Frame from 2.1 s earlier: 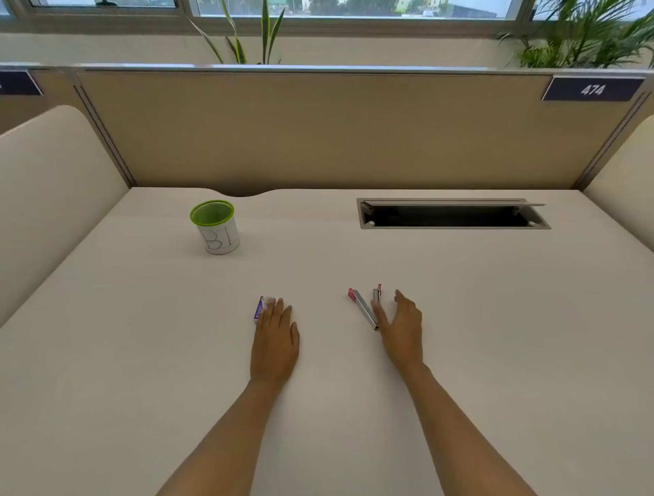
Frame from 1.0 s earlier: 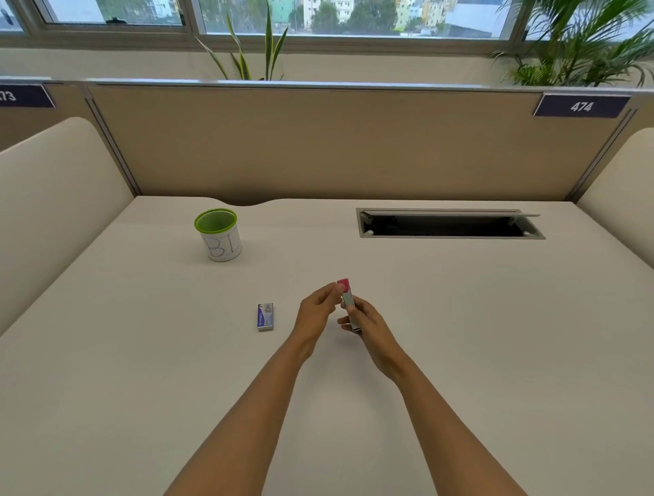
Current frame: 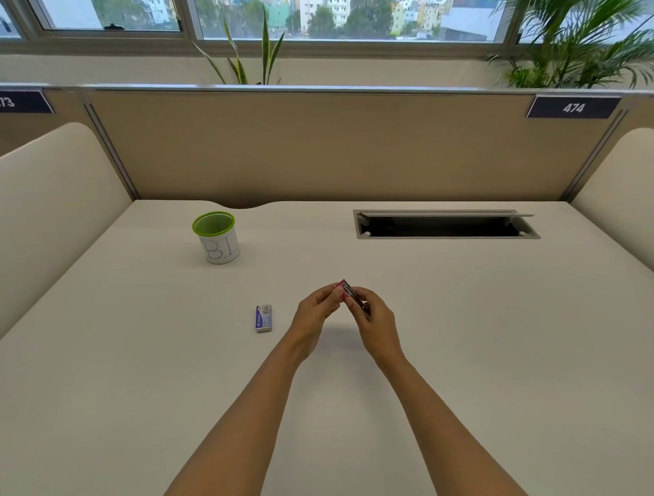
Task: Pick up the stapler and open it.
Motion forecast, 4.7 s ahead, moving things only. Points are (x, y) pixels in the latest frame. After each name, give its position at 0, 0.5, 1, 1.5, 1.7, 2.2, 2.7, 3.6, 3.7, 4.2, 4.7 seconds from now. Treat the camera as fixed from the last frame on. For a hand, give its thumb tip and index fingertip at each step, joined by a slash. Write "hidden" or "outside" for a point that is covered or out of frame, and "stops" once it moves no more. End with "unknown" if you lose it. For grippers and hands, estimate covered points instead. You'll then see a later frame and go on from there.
pink and silver stapler: (353, 296) (351, 297) (354, 304) (348, 306) (349, 306) (349, 311) (352, 305) (348, 303) (347, 304) (344, 302) (334, 291)
left hand: (342, 289)/(347, 283) (337, 292)/(344, 286) (343, 286)/(348, 280) (339, 291)/(346, 280) (340, 290)/(348, 281) (340, 295)/(354, 288) (337, 288)/(350, 281) (340, 284)/(354, 277) (340, 285)/(356, 278) (336, 290)/(353, 286) (282, 291)/(290, 283)
right hand: (347, 297)/(347, 287) (344, 297)/(344, 289) (344, 294)/(352, 282) (346, 296)/(350, 288) (345, 295)/(351, 290) (341, 298)/(348, 297) (352, 289)/(350, 280) (343, 293)/(349, 282) (342, 294)/(348, 282) (340, 301)/(337, 291) (366, 278)/(368, 277)

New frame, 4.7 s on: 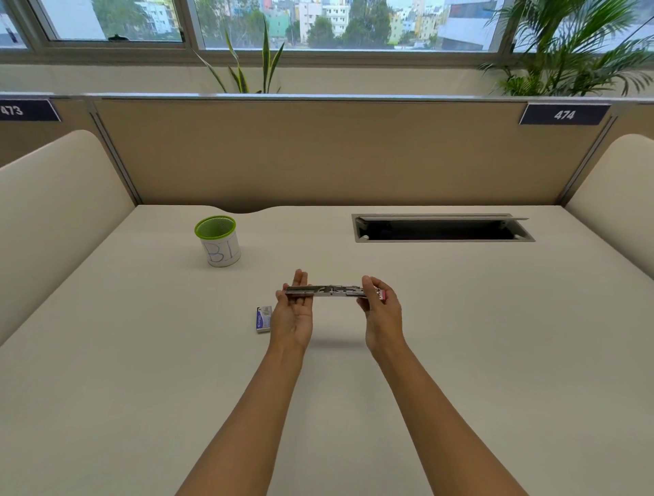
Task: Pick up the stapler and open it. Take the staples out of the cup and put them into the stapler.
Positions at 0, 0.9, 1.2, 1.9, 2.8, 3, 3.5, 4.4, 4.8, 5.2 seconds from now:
pink and silver stapler: (333, 291) (336, 325) (338, 326) (343, 335) (345, 330) (346, 330) (343, 325) (343, 302) (347, 304) (350, 316)
left hand: (282, 292)/(291, 284) (337, 296)/(354, 304) (337, 296)/(352, 306) (345, 305)/(359, 315) (348, 298)/(362, 308) (345, 297)/(359, 303) (343, 292)/(359, 299) (344, 292)/(350, 297) (346, 297)/(344, 299) (351, 301)/(336, 304)
right hand: (364, 278)/(366, 278) (364, 277)/(365, 271) (349, 292)/(349, 278) (353, 291)/(354, 280) (356, 279)/(353, 276) (350, 289)/(348, 287) (346, 290)/(348, 287) (352, 302)/(342, 298) (344, 309)/(335, 304) (334, 321)/(329, 317)

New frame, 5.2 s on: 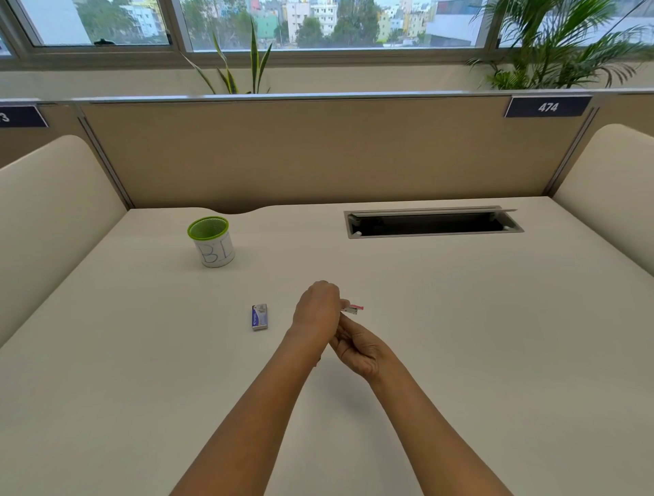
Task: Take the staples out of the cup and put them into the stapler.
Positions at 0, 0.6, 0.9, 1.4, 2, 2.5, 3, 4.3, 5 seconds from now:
pink and silver stapler: (343, 310) (323, 320) (320, 315) (315, 333) (317, 335) (309, 336) (310, 314) (288, 334) (288, 334)
left hand: (344, 295)/(330, 298) (333, 292)/(328, 306) (322, 292)/(328, 308) (318, 302)/(334, 313) (317, 299)/(334, 307) (323, 304)/(330, 311) (308, 317)/(314, 321) (268, 274)/(267, 263) (266, 273)/(268, 265)
right hand: (328, 315)/(322, 311) (333, 312)/(329, 304) (341, 315)/(331, 302) (349, 307)/(340, 299) (357, 305)/(345, 296) (354, 304)/(347, 293) (342, 293)/(345, 290) (245, 214)/(241, 213) (241, 218)/(239, 217)

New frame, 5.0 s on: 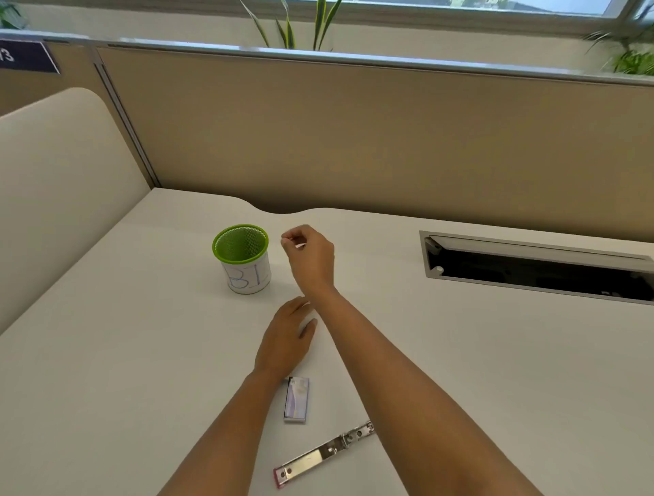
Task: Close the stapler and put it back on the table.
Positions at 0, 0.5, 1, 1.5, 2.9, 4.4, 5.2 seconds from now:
small blue and white staple box: (296, 400) (296, 400) (314, 412) (396, 443) (403, 461) (396, 478) (398, 483)
left hand: (311, 319)/(314, 305) (304, 374)/(313, 355) (310, 429)/(321, 392) (384, 464)/(410, 424) (426, 489)/(414, 429) (417, 473)/(410, 432) (429, 476)/(417, 435)
right hand: (287, 239)/(285, 237) (387, 338)/(383, 335) (430, 419)/(425, 415) (431, 430)/(412, 415) (454, 435)/(434, 415) (435, 452)/(430, 445) (427, 455)/(415, 428)

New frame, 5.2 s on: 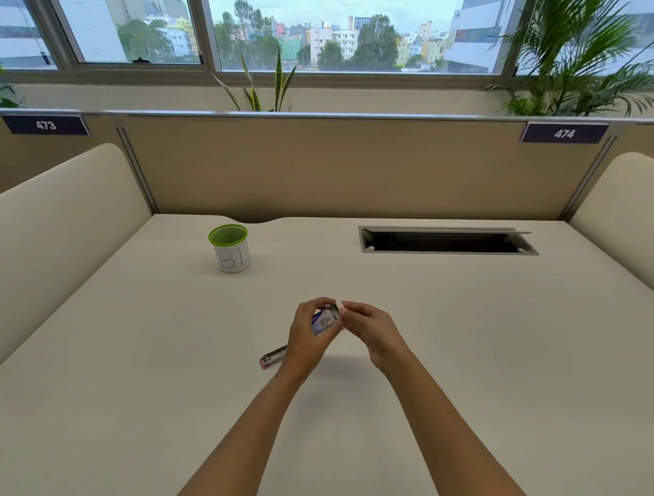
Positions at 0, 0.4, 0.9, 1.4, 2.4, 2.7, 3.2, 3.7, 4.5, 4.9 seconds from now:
pink and silver stapler: (279, 354) (279, 354) (279, 354) (279, 354) (279, 354) (279, 354) (279, 354) (297, 343) (302, 330) (304, 331)
small blue and white staple box: (324, 320) (324, 318) (331, 317) (329, 320) (239, 352) (217, 369) (212, 376) stops
left hand: (341, 318)/(334, 301) (342, 316)/(331, 301) (342, 315)/(335, 300) (339, 318)/(328, 303) (249, 353)/(239, 339) (226, 370)/(214, 360) (294, 343)/(286, 326) (312, 338)/(311, 332) (326, 329)/(325, 322) (331, 328)/(330, 324)
right hand: (341, 311)/(337, 305) (339, 310)/(337, 304) (341, 313)/(339, 306) (345, 326)/(331, 313) (357, 350)/(356, 336) (373, 350)/(359, 342) (357, 346)/(354, 337) (358, 335)/(352, 330) (354, 315)/(349, 310) (342, 321)/(341, 321)

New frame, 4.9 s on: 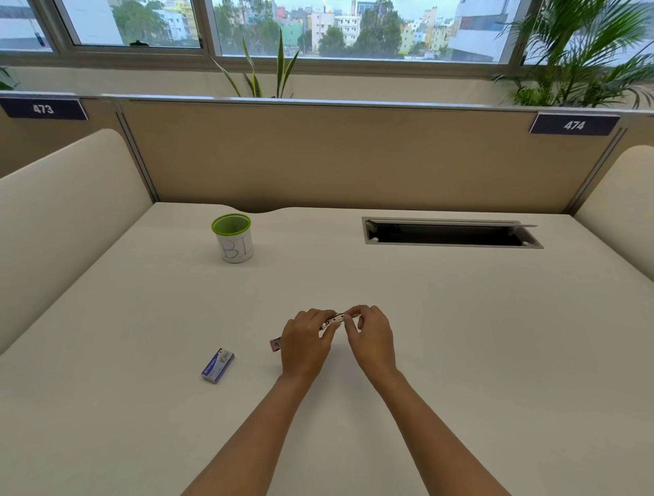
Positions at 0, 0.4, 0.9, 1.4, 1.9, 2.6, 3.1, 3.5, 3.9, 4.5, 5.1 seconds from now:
pink and silver stapler: (325, 324) (328, 325) (325, 317) (329, 316) (327, 321) (322, 319) (329, 321) (330, 320) (332, 312) (343, 309) (349, 311)
short strip of staples: hidden hidden hidden hidden (357, 373) (348, 340) (341, 314) (343, 314) hidden hidden hidden
left hand: (336, 319)/(336, 315) (332, 321)/(335, 318) (333, 315)/(333, 308) (336, 316)/(335, 309) (335, 320)/(332, 313) (332, 317)/(331, 309) (339, 321)/(339, 314) (342, 319)/(341, 313) (339, 307)/(340, 301) (344, 302)/(344, 301) (346, 312)/(338, 319)
right hand: (347, 312)/(346, 312) (336, 313)/(335, 314) (356, 304)/(357, 292) (356, 305)/(354, 299) (359, 320)/(355, 312) (357, 356)/(351, 357) (349, 316)/(345, 312) (349, 315)/(344, 312) (360, 303)/(353, 294) (359, 305)/(351, 308) (362, 303)/(367, 288)

